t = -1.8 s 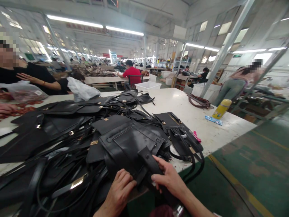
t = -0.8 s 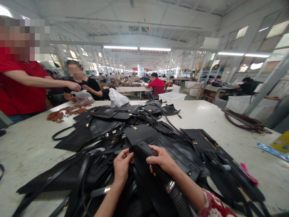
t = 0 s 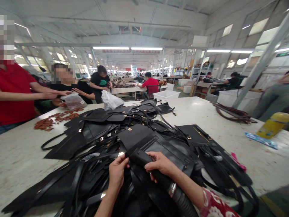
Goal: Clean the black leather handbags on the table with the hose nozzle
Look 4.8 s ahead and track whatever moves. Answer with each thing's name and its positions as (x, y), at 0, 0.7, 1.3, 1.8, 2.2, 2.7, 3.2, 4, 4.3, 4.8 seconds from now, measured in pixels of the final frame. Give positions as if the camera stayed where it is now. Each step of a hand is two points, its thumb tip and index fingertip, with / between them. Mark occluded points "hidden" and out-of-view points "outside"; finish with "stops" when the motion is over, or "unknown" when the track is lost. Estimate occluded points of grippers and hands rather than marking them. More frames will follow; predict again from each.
black hose nozzle: (149, 164) (147, 161) (173, 141) (168, 138) (168, 140) (219, 161) (188, 188) (150, 151) (149, 154) (154, 161)
black leather handbag: (151, 151) (152, 149) (148, 150) (150, 151) (147, 153) (143, 161) (142, 161) (136, 161) (135, 165) (133, 171)
left hand: (130, 159)/(129, 155) (132, 158)/(127, 151) (151, 132)/(153, 129) (155, 133)/(155, 133) (153, 135)/(155, 135) (151, 137)/(150, 137) (149, 136)/(150, 137) (141, 130)/(144, 132) (122, 159)/(115, 148) (117, 168)/(113, 162)
right hand: (146, 170)/(140, 157) (143, 162)/(142, 147) (170, 136)/(168, 131) (167, 131)/(165, 129) (166, 135)/(164, 133) (218, 162)/(209, 148) (195, 205)/(183, 175) (149, 153)/(145, 145) (148, 158)/(148, 147) (152, 173)/(154, 173)

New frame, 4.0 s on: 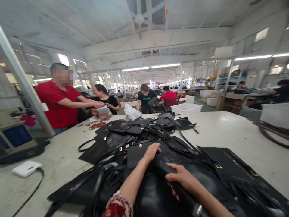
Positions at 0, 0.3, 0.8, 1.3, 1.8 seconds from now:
black hose nozzle: (169, 174) (167, 177) (173, 187) (200, 211) outside
black leather handbag: (154, 181) (152, 185) (150, 193) (131, 187) (142, 202)
left hand: (160, 147)/(162, 148) (140, 175)/(134, 161) (135, 183)/(132, 176) (124, 144)/(126, 142) outside/(172, 201)
right hand: (168, 176)/(164, 165) (167, 181)/(167, 167) (171, 203)/(174, 203) unknown

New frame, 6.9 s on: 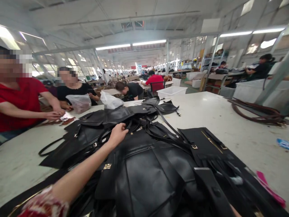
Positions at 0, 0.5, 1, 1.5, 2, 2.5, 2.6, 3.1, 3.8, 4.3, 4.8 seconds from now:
black leather handbag: (142, 175) (142, 179) (130, 205) (130, 201) (124, 199) (122, 190) (123, 198) (126, 197) (119, 204) (134, 202) (137, 202)
left hand: (127, 131)/(126, 125) (122, 157)/(119, 155) outside/(106, 195) outside/(109, 199) outside/(106, 210) outside/(107, 213) outside/(104, 203) outside/(95, 194) outside/(106, 215) (100, 216)/(100, 209) (104, 209)/(101, 198)

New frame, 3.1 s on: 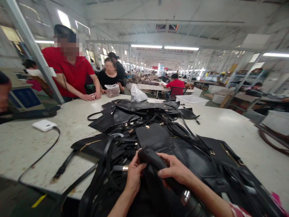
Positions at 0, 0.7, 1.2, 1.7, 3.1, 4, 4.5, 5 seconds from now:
black hose nozzle: (158, 165) (163, 170) (167, 174) (169, 179) (192, 153) (193, 169) (186, 164) (209, 173)
black leather handbag: (165, 157) (162, 158) (169, 161) (170, 163) (161, 165) (161, 167) (158, 168) (158, 167)
left hand: (147, 162)/(141, 149) (146, 173)/(152, 161) (146, 162)/(145, 158) (148, 159)/(144, 153) (171, 144)/(173, 144) (167, 150)/(169, 153) (163, 147)/(167, 141) (165, 148)/(167, 142)

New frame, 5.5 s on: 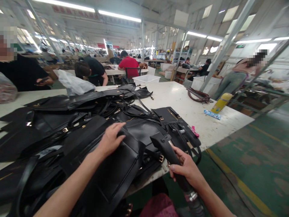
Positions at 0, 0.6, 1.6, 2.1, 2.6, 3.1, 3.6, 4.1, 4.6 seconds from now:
black hose nozzle: (169, 154) (158, 171) (154, 177) (166, 156) (159, 169) (138, 166) (162, 155) (139, 151) (152, 148)
black leather handbag: (104, 163) (100, 159) (100, 161) (101, 160) (97, 163) (95, 164) (93, 161) (88, 160) (88, 160)
left hand: (122, 136)/(126, 124) (141, 151)/(140, 153) (139, 146)/(143, 146) (141, 150)/(144, 145) (127, 161)/(131, 155) (123, 166)/(127, 155) (105, 162)/(106, 152) (96, 165)/(97, 155) (94, 165)/(95, 156)
right hand: (169, 167)/(167, 146) (166, 199)/(158, 163) (152, 191)/(147, 164) (165, 165)/(163, 148) (166, 197)/(161, 163) (148, 189)/(138, 160) (164, 166)/(159, 148) (144, 153)/(141, 151) (155, 156)/(151, 147)

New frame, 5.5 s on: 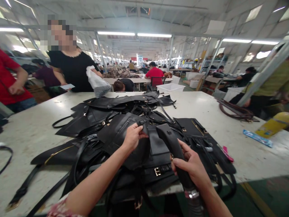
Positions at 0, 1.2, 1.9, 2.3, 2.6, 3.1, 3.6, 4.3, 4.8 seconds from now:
black hose nozzle: (174, 146) (157, 153) (150, 157) (150, 147) (162, 142) (185, 159) (183, 168) (166, 157) (166, 140)
black leather handbag: (124, 139) (135, 138) (127, 136) (126, 137) (131, 138) (140, 143) (138, 135) (137, 133) (133, 133)
left hand: (145, 128)/(147, 125) (146, 142)/(147, 139) (142, 143)/(145, 140) (141, 147)/(144, 140) (142, 145)/(144, 137) (139, 124)/(144, 122) (149, 159)/(153, 160) (146, 159)/(149, 160) (151, 159)/(156, 153)
right hand: (172, 160)/(173, 139) (156, 164)/(156, 143) (153, 177)/(152, 152) (148, 159)/(148, 140) (160, 149)/(161, 134) (185, 170)/(185, 151) (186, 184)/(183, 160) (166, 164)/(162, 153) (164, 141)/(164, 136)

